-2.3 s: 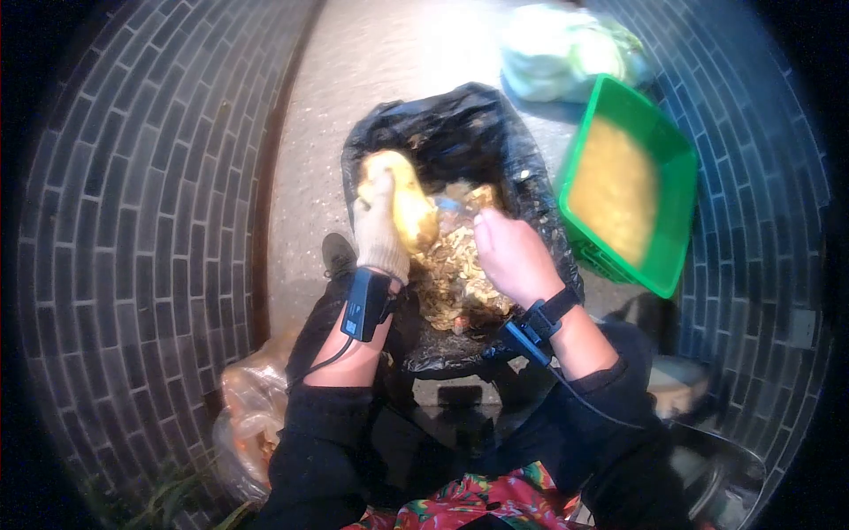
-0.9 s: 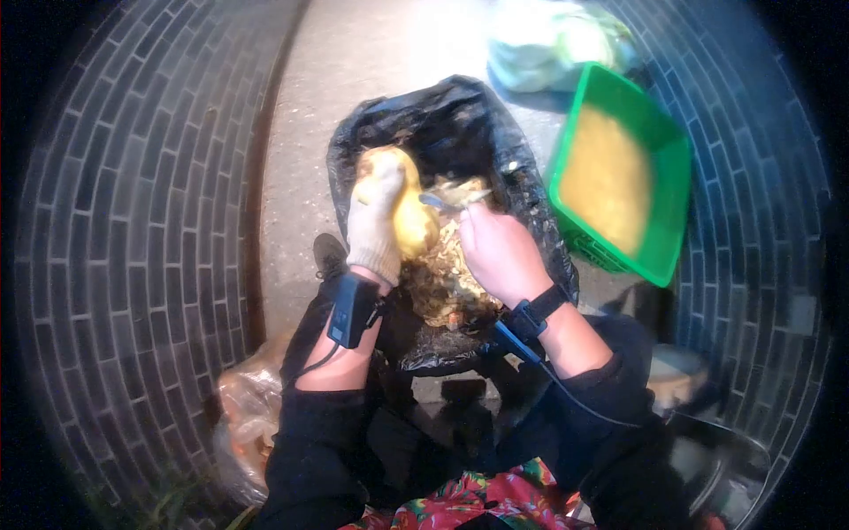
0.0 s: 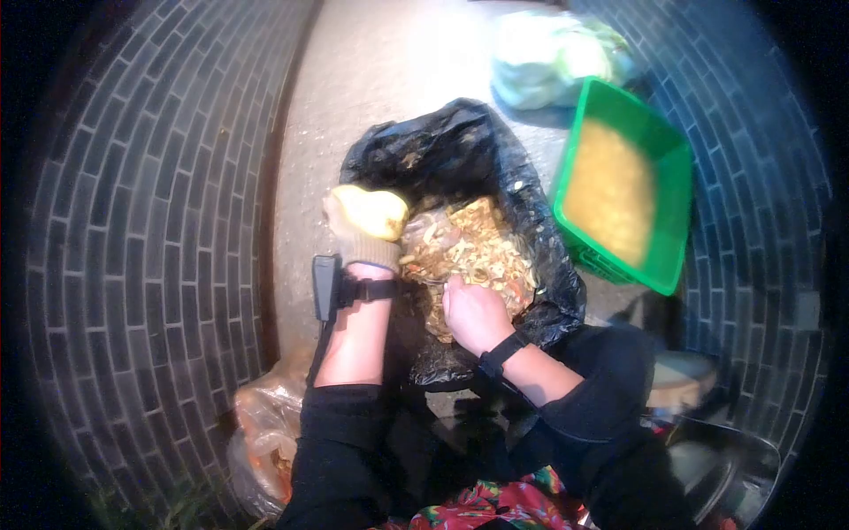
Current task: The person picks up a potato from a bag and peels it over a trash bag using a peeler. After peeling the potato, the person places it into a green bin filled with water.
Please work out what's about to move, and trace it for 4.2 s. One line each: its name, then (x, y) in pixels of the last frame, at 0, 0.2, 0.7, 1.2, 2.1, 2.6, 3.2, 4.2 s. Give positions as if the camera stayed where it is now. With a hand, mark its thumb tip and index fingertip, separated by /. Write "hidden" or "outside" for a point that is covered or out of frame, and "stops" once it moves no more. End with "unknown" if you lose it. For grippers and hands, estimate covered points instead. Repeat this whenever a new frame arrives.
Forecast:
large yellow potato: (370, 212) (376, 203) (376, 217) (384, 221) (369, 213) (374, 215) (365, 213) (410, 236)
metal Y-shaped peeler: (446, 282) (469, 240) (444, 258) (445, 234) (421, 267) (434, 254) (497, 237) (508, 222)
left hand: (336, 196)/(357, 197) (351, 176)/(361, 175) (343, 194)/(360, 192) (344, 205)/(377, 190) (325, 207)/(356, 190) (328, 203)/(367, 183) (315, 195)/(363, 183) (402, 218)/(424, 210)
right hand: (449, 291)/(459, 295) (470, 249)/(476, 254) (451, 273)/(456, 273) (448, 246)/(455, 252) (423, 277)/(429, 285) (433, 263)/(443, 268) (480, 235)/(472, 231) (499, 212)/(493, 223)

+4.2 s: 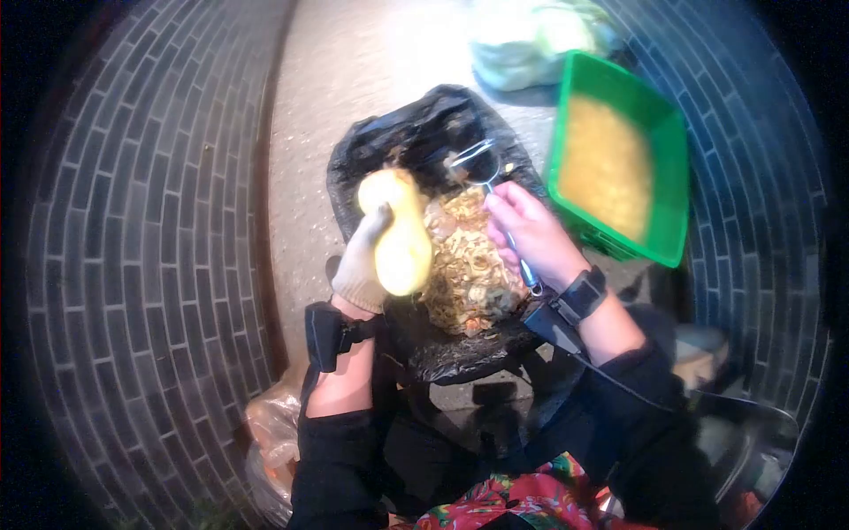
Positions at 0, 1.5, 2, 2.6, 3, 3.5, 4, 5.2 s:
large yellow potato: (398, 232) (394, 217) (400, 230) (414, 224) (425, 227) (401, 225) (400, 212) (387, 214)
metal Y-shaped peeler: (499, 207) (493, 224) (519, 190) (481, 199) (472, 200) (447, 232) (470, 202) (450, 227)
left hand: (387, 215)/(411, 203) (364, 202)/(399, 183) (352, 208)/(422, 182) (354, 190)/(415, 176) (388, 187)/(425, 185) (368, 189)/(398, 195) (364, 181)/(403, 176) (366, 185)/(379, 179)
right hand: (488, 197)/(483, 210) (493, 207)/(478, 223) (513, 188)/(511, 186) (487, 208)/(477, 186) (478, 216)/(470, 186) (457, 250)/(449, 226) (483, 218)/(475, 198) (467, 247)/(453, 225)

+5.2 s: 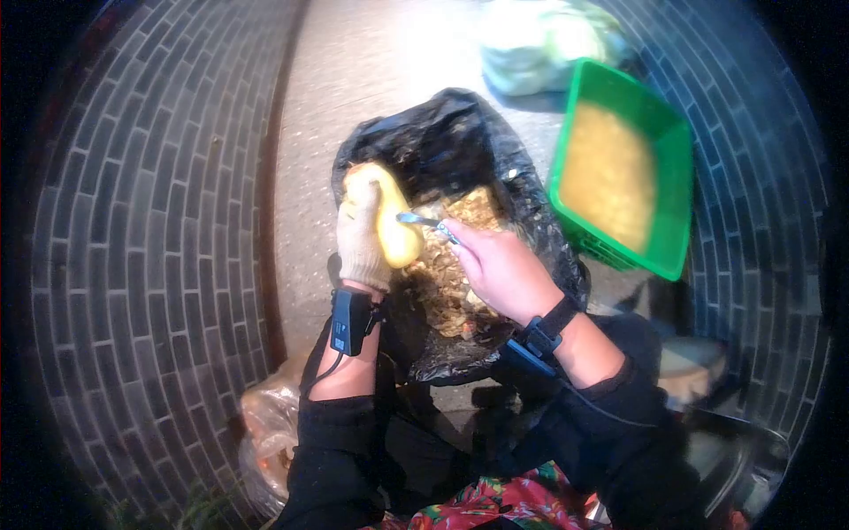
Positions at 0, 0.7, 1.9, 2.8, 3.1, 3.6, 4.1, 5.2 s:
large yellow potato: (386, 215) (397, 221) (364, 215) (422, 225) (397, 217) (397, 212) (420, 225) (424, 226)
metal Y-shaped peeler: (446, 231) (445, 219) (437, 247) (480, 201) (453, 234) (470, 195) (464, 200) (468, 206)
left hand: (366, 186)/(381, 180) (382, 186)/(399, 183) (341, 189)/(357, 185) (396, 200)/(429, 197) (381, 194)/(402, 191) (358, 186)/(398, 175) (381, 190)/(421, 185) (393, 190)/(424, 186)
right hand: (462, 251)/(450, 228) (461, 239)/(451, 213) (451, 271)/(439, 249) (484, 213)/(482, 201) (459, 247)/(457, 236) (477, 204)/(472, 197) (469, 209)/(468, 206) (472, 222)/(472, 211)

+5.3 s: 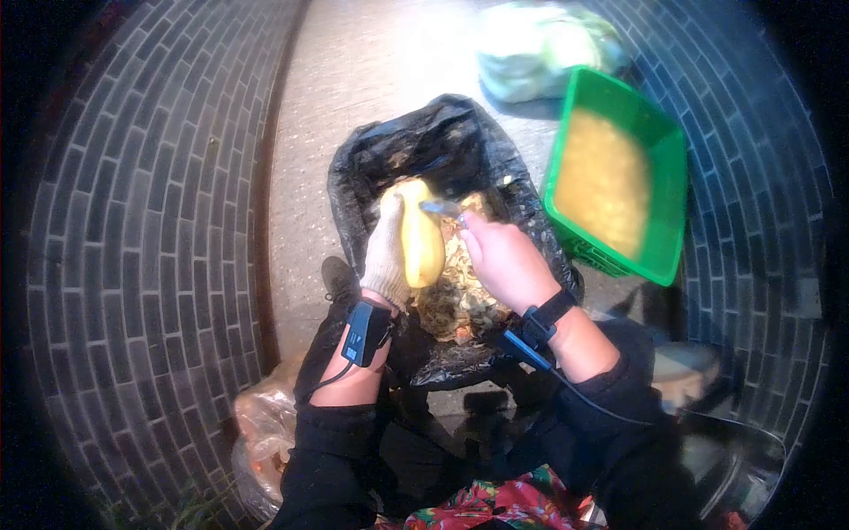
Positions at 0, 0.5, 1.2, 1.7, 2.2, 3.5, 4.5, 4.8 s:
large yellow potato: (419, 233) (387, 221) (433, 237) (377, 226) (431, 237) (421, 246) (455, 272) (432, 275)
metal Y-shaped peeler: (462, 220) (452, 259) (472, 206) (441, 277) (474, 203) (476, 217) (524, 205) (507, 223)
left hand: (389, 197)/(420, 196) (350, 197)/(379, 185) (400, 198)/(434, 199) (338, 205)/(369, 194) (398, 196)/(434, 194) (390, 202)/(429, 204) (480, 285)/(474, 241) (456, 287)/(444, 236)
right hand: (464, 237)/(466, 226) (457, 268)/(459, 266) (476, 218)/(474, 204) (448, 285)/(452, 285) (476, 216)/(477, 207) (481, 226)/(479, 222) (521, 189)/(506, 202) (515, 188)/(493, 222)

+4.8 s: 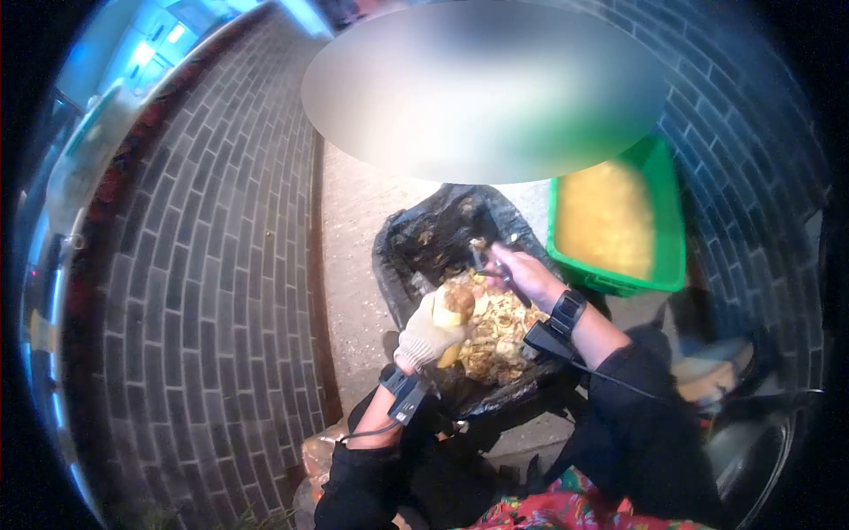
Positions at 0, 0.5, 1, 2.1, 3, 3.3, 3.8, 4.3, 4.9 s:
large yellow potato: (451, 319) (469, 298) (465, 293) (485, 273) (461, 292) (466, 292) (464, 292) (464, 289) (462, 274)
metal Y-shaped peeler: (495, 272) (498, 267) (485, 265) (527, 244) (499, 250) (506, 244) (515, 241) (518, 242) (505, 246)
left hand: (469, 326)/(457, 290) (480, 312)/(466, 286) (471, 308)/(458, 283) (486, 280)/(482, 249) (461, 296)/(449, 251) (461, 295)/(447, 253) (465, 292)/(450, 255) (472, 292)/(460, 259) (466, 280)/(454, 246)
right hand: (496, 245)/(485, 272) (485, 258)/(498, 270) (469, 264)/(480, 275) (511, 232)/(520, 251) (482, 243)/(493, 259) (490, 231)/(503, 252) (496, 241)/(509, 255) (499, 237)/(512, 255) (490, 233)/(498, 254)

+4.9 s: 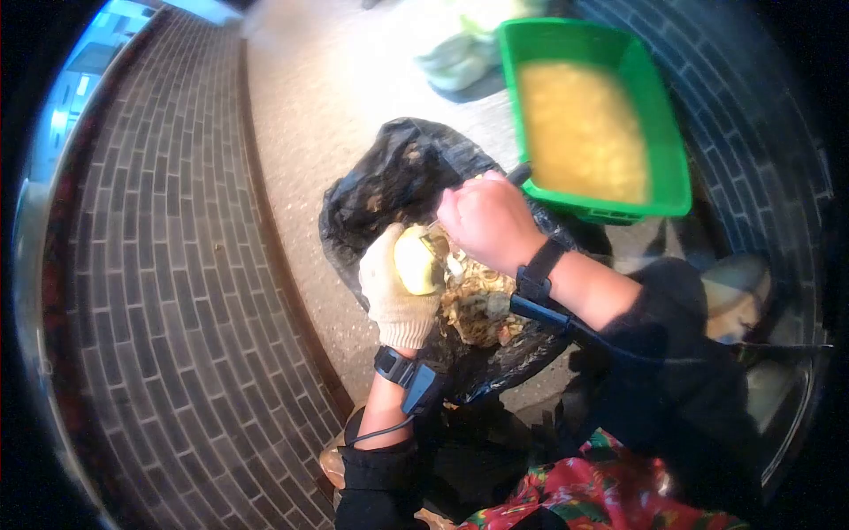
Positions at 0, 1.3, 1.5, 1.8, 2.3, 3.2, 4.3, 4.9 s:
large yellow potato: (418, 261) (405, 267) (410, 258) (405, 268) (408, 273) (421, 274) (426, 286) (417, 272)
metal Y-shaped peeler: (467, 212) (483, 194) (467, 209) (488, 182) (474, 188) (457, 204) (459, 215) (453, 218)
left hand: (427, 264)/(397, 229) (431, 263)/(386, 223) (443, 262)/(398, 218) (449, 276)/(396, 224) (438, 296)/(405, 239) (440, 280)/(416, 233) (453, 293)/(429, 247) (445, 291)/(412, 248)
right hand: (442, 201)/(461, 224) (459, 182)/(481, 208) (441, 179)/(461, 211) (463, 174)/(479, 197) (442, 178)/(464, 201) (426, 203)/(444, 222) (430, 222)/(452, 238) (424, 227)/(450, 243)

